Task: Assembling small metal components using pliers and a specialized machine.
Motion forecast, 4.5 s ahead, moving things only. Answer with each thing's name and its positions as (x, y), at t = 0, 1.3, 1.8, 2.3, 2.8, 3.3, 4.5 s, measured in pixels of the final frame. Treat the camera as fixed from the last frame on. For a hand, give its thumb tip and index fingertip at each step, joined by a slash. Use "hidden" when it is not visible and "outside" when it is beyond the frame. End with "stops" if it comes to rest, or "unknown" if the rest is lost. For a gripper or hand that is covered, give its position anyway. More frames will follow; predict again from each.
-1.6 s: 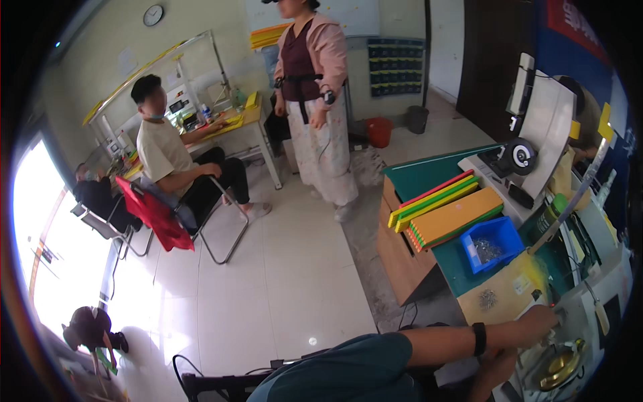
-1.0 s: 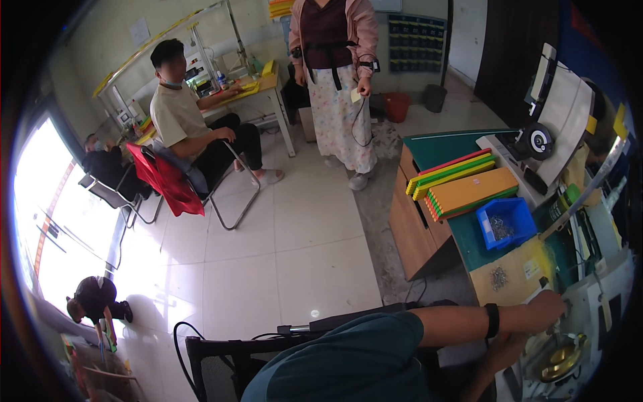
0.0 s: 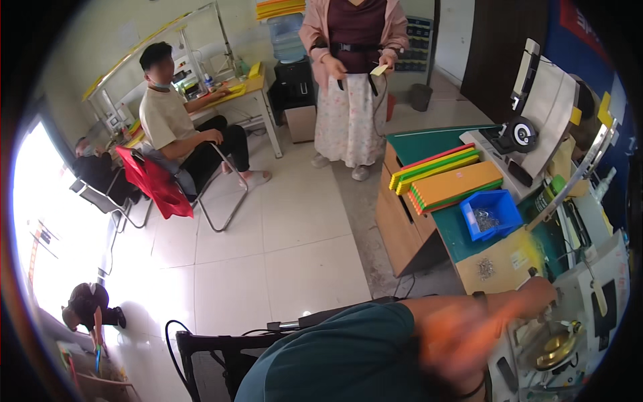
left hand: (534, 277)/(537, 267) (528, 306)/(531, 299) (541, 294)/(543, 285) (539, 274)/(537, 260) (537, 321)/(535, 305) (532, 314)/(530, 306) (530, 316)/(531, 308)
right hand: (495, 304)/(515, 274) (504, 294)/(518, 287) (355, 291)/(347, 282) (338, 312)/(309, 284) (340, 321)/(302, 300) (429, 267)/(445, 214) (457, 298)/(464, 284)

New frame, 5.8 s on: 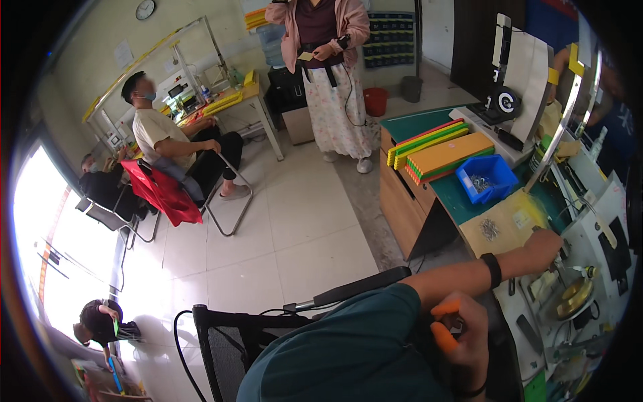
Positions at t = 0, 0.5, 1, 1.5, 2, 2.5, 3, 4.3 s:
metal thread snips: (511, 286) (511, 286) (511, 286) (511, 286) (511, 287) (510, 287) (509, 288) (531, 298)
left hand: (547, 261)/(550, 255) (549, 265)/(551, 254) (543, 258)/(547, 253) (550, 261)/(551, 256) (555, 269)/(555, 269) (550, 269)/(550, 267) (544, 260)/(547, 257) (554, 270)/(554, 268)
right hand: (433, 326)/(439, 313) (445, 343)/(450, 338) (455, 340)/(461, 336) (470, 327)/(476, 321) (515, 298)/(519, 296) (512, 290)/(519, 291) (504, 292)/(511, 291) (522, 305)/(512, 318)

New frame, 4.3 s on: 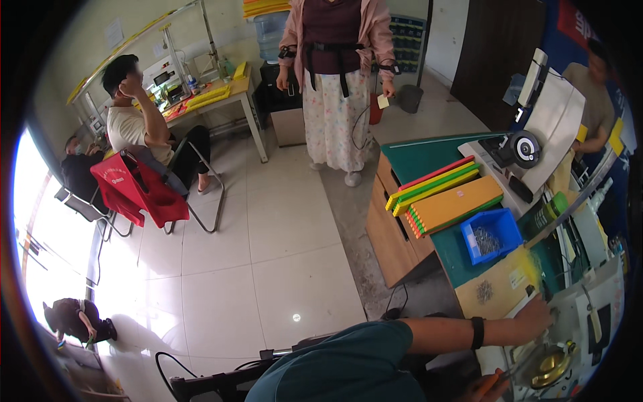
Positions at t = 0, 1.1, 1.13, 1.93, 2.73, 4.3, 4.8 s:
metal thread snips: (510, 372) hidden hidden hidden (549, 344) (436, 376) (450, 391)
left hand: (538, 330)/(538, 329) (530, 319)/(529, 321) (529, 320)/(528, 321) (529, 325)/(529, 324) (281, 25)/(299, 15) unknown
right hand: (501, 373)/(489, 381) (489, 383)/(487, 379) (488, 383)/(486, 379) (472, 384)/(466, 381) (546, 330)/(545, 300) (417, 368)/(419, 364) (435, 379)/(438, 377)

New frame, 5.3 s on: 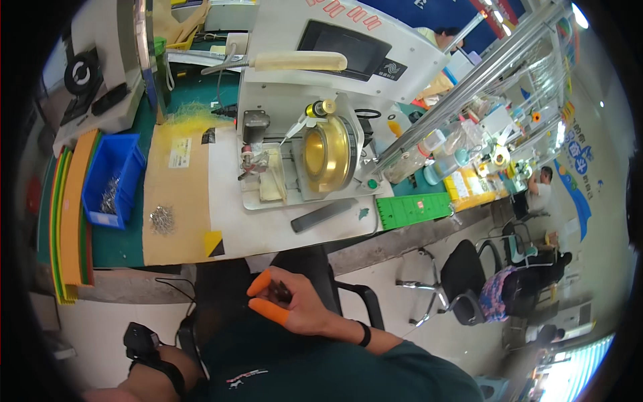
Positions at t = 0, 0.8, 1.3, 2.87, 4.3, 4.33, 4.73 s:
metal thread snips: (279, 292) (261, 187) (270, 174) (264, 168) (221, 229) (227, 231) (231, 237)
right hand: (252, 304)/(256, 293) (292, 210)/(275, 212) (300, 185)/(280, 191) (288, 169)/(279, 179) (243, 220)/(257, 191) (252, 217)/(267, 190) (283, 155)/(275, 157)

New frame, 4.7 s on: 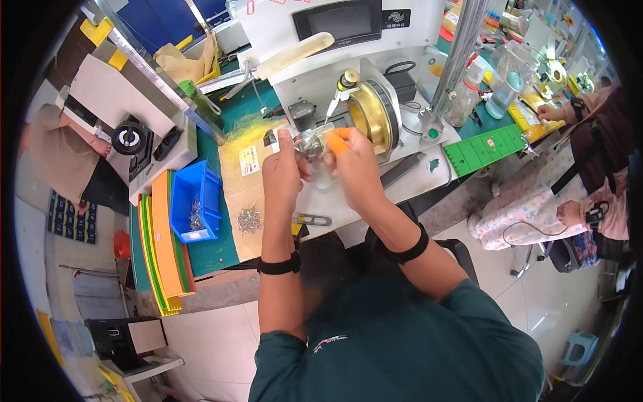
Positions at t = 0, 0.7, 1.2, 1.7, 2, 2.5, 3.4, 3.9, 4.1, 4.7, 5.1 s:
small white glue bottle: (475, 70) (475, 70) (475, 70) (475, 70) (475, 70) (475, 70) (390, 142) (380, 138) (380, 137) (397, 137) (525, 70)
tiny metal component: hidden hidden (319, 135) (321, 131) (327, 137) (340, 149) (342, 152) (339, 152) (340, 152) (344, 149) (331, 155)
left hand: (281, 130)/(302, 163) (298, 120)/(289, 134) (314, 134)/(310, 136) (313, 139)/(308, 138) (321, 169)/(320, 166) (329, 161)/(329, 160) (337, 175)/(337, 171) (335, 174)/(336, 170) (335, 174)/(336, 170) (337, 171)/(339, 168) (325, 175)/(325, 171)
right hand: (330, 136)/(325, 139) (328, 148)/(322, 139) (330, 134)/(327, 137) (327, 134)/(325, 134) (330, 159)/(328, 165) (484, 78)/(494, 75) (369, 146)/(372, 122) (361, 142)/(360, 125) (361, 143)/(359, 126) (370, 142)/(375, 128) (521, 60)/(518, 62)

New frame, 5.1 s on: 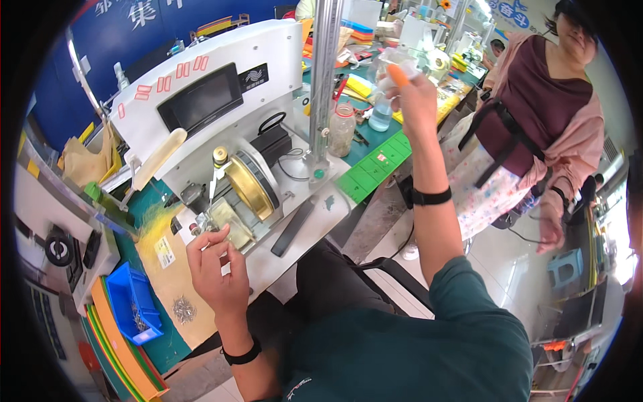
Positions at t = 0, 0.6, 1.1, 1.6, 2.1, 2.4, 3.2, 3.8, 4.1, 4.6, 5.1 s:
small white glue bottle: (398, 76) (349, 95) (343, 102) stops
long dark gray bar-shaped tool: (293, 228) (293, 228) (293, 228) (333, 204) (378, 149) (332, 171) (261, 189) (259, 201) (257, 209) (254, 213) (287, 238)
tiny metal component: (229, 227) (228, 229) (238, 221) (234, 226) (235, 226) (238, 222) (238, 226) (238, 225) (238, 225) (238, 226) (217, 203)
left hand: (230, 247)/(228, 244) (229, 246)/(230, 242) (240, 236)/(240, 232) (233, 245)/(232, 242) (234, 243)/(233, 241) (241, 240)/(239, 238) (239, 243)/(236, 240) (241, 242)/(236, 238) (241, 242)/(236, 239) (242, 242)/(237, 237) (234, 219)/(232, 217)
right hand: (391, 69)/(389, 71) (358, 95)/(371, 85) (294, 259)/(283, 233) (317, 221)/(322, 203) (376, 144)/(383, 142) (317, 181)/(325, 137) (244, 213)/(247, 176) (239, 230)/(247, 198) (239, 237)/(240, 202) (238, 239)/(238, 204) (304, 240)/(293, 225)

